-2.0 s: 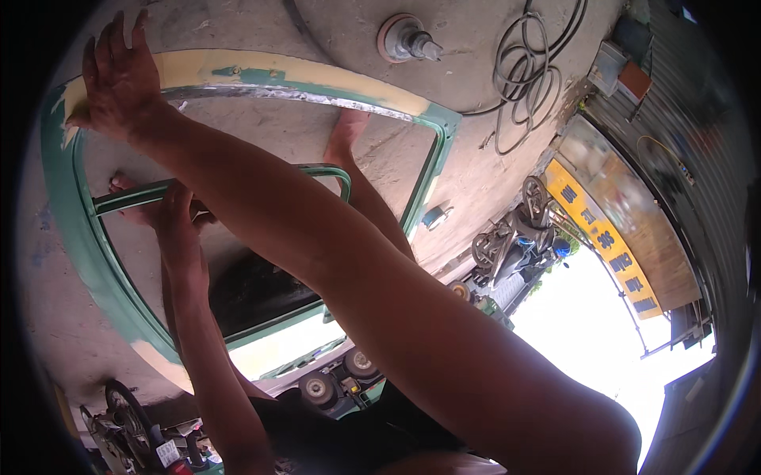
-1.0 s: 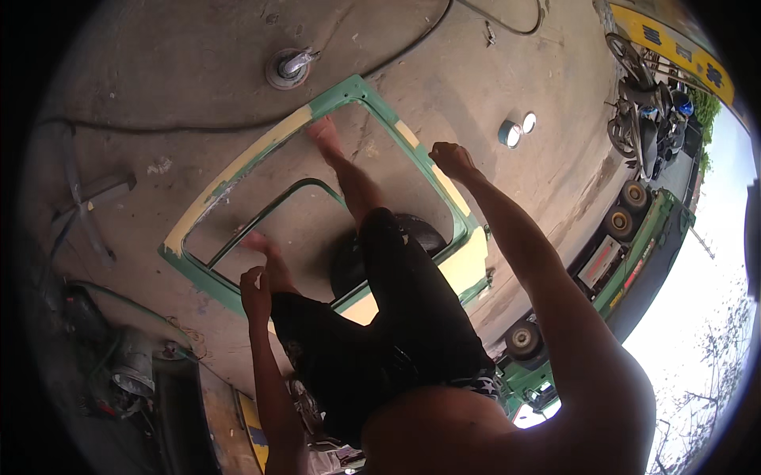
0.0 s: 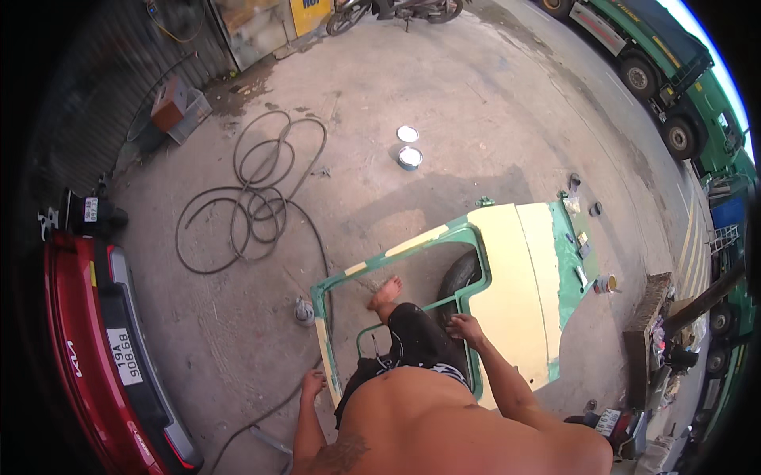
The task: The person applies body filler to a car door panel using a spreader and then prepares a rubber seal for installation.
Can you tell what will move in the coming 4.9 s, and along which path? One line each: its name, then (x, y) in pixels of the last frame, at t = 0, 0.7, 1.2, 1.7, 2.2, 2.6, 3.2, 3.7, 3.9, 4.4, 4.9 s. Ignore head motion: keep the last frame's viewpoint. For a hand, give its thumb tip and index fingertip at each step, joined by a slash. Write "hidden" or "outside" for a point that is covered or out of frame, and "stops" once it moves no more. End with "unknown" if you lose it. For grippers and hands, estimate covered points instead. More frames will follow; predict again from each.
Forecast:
putty-smeared metal mixing plate: (572, 204) (572, 204) (572, 204) (572, 204) (572, 204) (572, 204) (572, 204) (572, 204) (572, 204) (572, 204) (551, 198)
left hand: (317, 372)/(317, 368) (309, 312)/(313, 312) (316, 307)/(320, 304) (394, 296)/(396, 294) (451, 299)/(439, 298) (477, 356)/(470, 355) (543, 379)/(536, 378) (599, 325)/(594, 325) (611, 304)/(605, 304) (600, 250)/(595, 255) (548, 203)/(537, 207)
right hand: (448, 311)/(446, 312) (452, 379)/(451, 385) (459, 397)/(456, 404) (457, 434)/(452, 436) (403, 444)/(398, 443) (474, 458)/(469, 458) (544, 444)/(540, 444) (590, 407)/(588, 408) (633, 350)/(630, 351) (632, 312)/(628, 314) (633, 336)/(631, 340)

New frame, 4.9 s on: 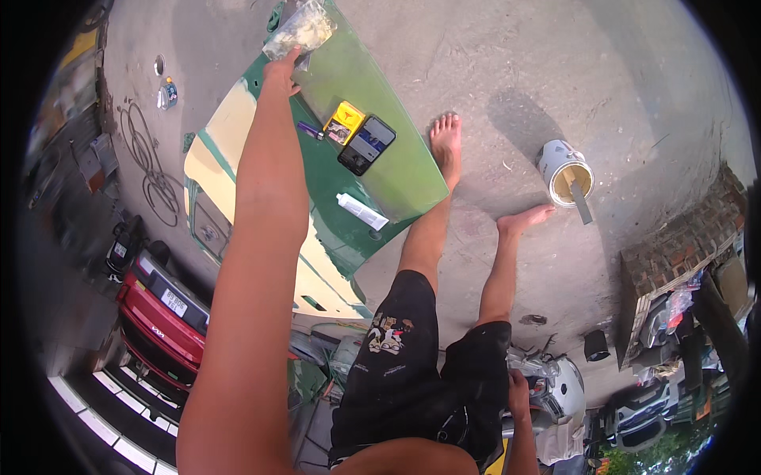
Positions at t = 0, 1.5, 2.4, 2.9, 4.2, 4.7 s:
putty-smeared metal mixing plate: (303, 30) (539, 154) (550, 181) (559, 194) (545, 192) (562, 191)
long narrow putty knife: (579, 199) (572, 197) (582, 239) (577, 238) (589, 239) (579, 225)
left hand: (296, 49)/(283, 70) (556, 123)/(542, 117) (567, 159)/(544, 152) (572, 164)/(568, 172) (556, 161)/(543, 163) (578, 159)/(570, 164)
right hand: (515, 375)/(511, 376) (573, 201)/(566, 196) (579, 265)/(575, 252) (563, 271)/(571, 256) (587, 257)/(587, 247) (576, 248)/(578, 233)

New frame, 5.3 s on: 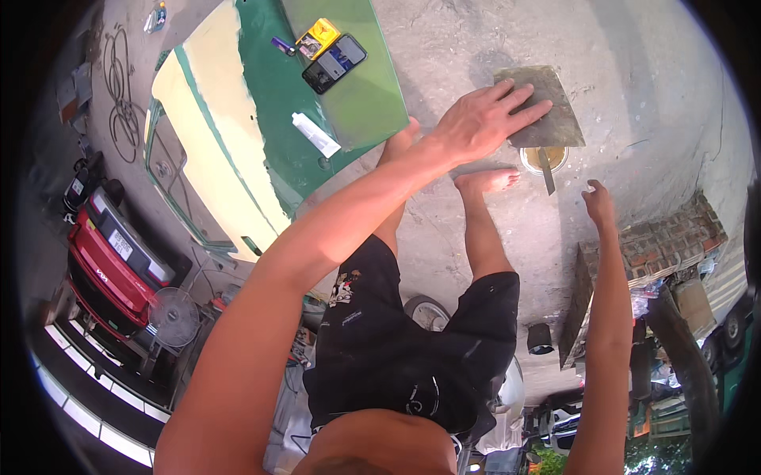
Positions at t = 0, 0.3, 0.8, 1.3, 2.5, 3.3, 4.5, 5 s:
putty-smeared metal mixing plate: (541, 107) (397, 13) (365, 35) (449, 64) (222, 30) (196, 26) hidden hidden
white hardener tube: (315, 134) (315, 134) (351, 137) (496, 100) (361, 123) (298, 148) (298, 148) hidden
left hand: (510, 120)/(551, 104) (418, 84)/outside (358, 46)/(384, 55) (427, 62)/(447, 78) (188, 50)/(232, 37) (186, 34)/(203, 28) unknown
right hand: (585, 194)/(590, 182) (444, 135)/(445, 122) (362, 151)/(370, 131) (497, 103)/(517, 115) (369, 129)/(377, 117) outside unknown

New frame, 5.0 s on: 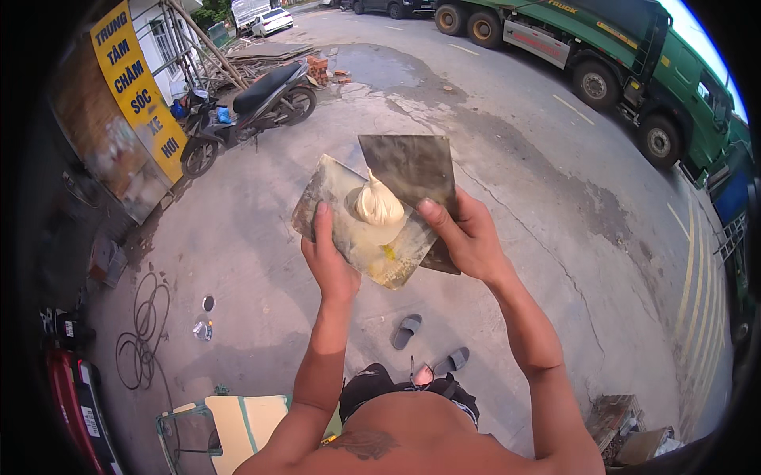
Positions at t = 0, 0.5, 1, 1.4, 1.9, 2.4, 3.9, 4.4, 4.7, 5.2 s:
putty-smeared metal mixing plate: (361, 222) (334, 217) (405, 272) (490, 284) (560, 364) (535, 289) (541, 326) (533, 311) (533, 327) (549, 281)
dark rectangular metal spreader: (411, 188) (319, 220) (428, 264) (575, 417) (664, 422) (569, 378) (589, 435) (560, 405) (573, 403) (597, 421)
left hand: (325, 209)/(333, 191) (292, 231)/(314, 214) (350, 236)/(383, 222) (452, 287)/(468, 255) (558, 333)/(572, 317) (508, 281)/(524, 267) (537, 296)/(551, 286) (501, 307)/(523, 284) (501, 315)/(523, 289) (519, 276)/(536, 254)
right hand: (432, 207)/(427, 192) (374, 247)/(357, 224) (437, 276)/(424, 246) (581, 364)/(570, 351) (666, 419)/(671, 402) (555, 357)/(564, 339) (594, 384)/(607, 367) (555, 378)/(570, 364) (560, 383)/(578, 368) (618, 387)/(612, 374)

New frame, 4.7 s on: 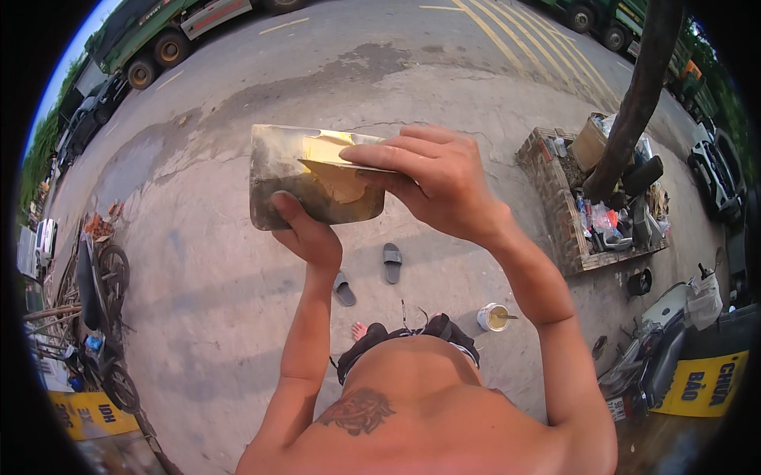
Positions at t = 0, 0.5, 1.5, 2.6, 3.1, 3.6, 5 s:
putty-smeared metal mixing plate: (314, 176) (294, 140) (314, 171) (349, 159) (318, 171) (309, 157) (307, 170)
dark rectangular metal spreader: (347, 169) (426, 152) (358, 137) (418, 143) (380, 134) (338, 175) (326, 196)
left hand: (271, 200)/(282, 168) (264, 166)/(270, 140) (279, 193)/(305, 174) (359, 181)/(360, 164) (279, 172)/(293, 158) (280, 187)/(296, 162) (272, 191)/(293, 169)
right hand: (373, 175)/(354, 150) (442, 120)/(431, 121) (370, 174)/(352, 152) (438, 111)/(435, 111) (391, 145)/(388, 125) (376, 175)/(355, 146) (362, 194)/(345, 169)

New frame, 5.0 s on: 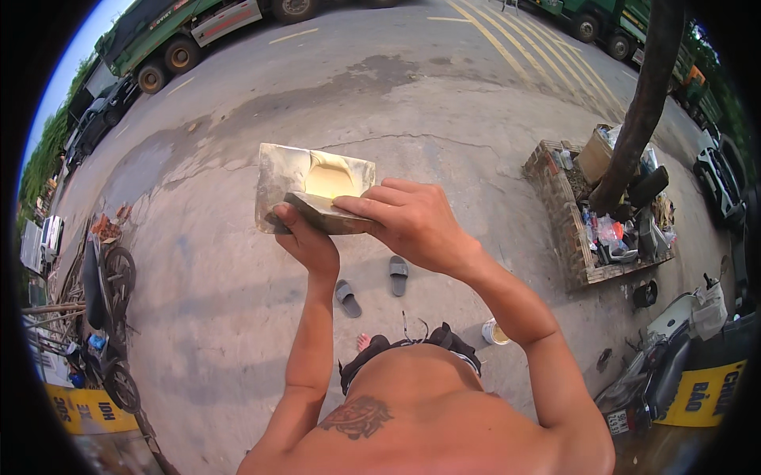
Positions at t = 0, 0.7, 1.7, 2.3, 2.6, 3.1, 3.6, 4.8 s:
putty-smeared metal mixing plate: (314, 186) (320, 156) (353, 174) (340, 174) (379, 169) (362, 189) (339, 184) (328, 184)
dark rectangular metal spreader: (332, 214) (468, 175) (394, 203) (453, 169) (464, 182) (444, 180) (362, 210) (410, 152)
left hand: (279, 207)/(300, 184) (282, 165)/(300, 148) (317, 189)/(331, 170) (299, 163)/(323, 146) (367, 186)/(365, 153) (323, 179)/(334, 161) (292, 214)/(320, 180) (291, 190)/(307, 173)
right hand: (367, 212)/(351, 187) (457, 169)/(452, 158) (425, 206)/(422, 179) (447, 184)/(445, 164) (495, 152)/(481, 151) (453, 179)/(453, 158) (401, 206)/(382, 182) (413, 182)/(410, 166)

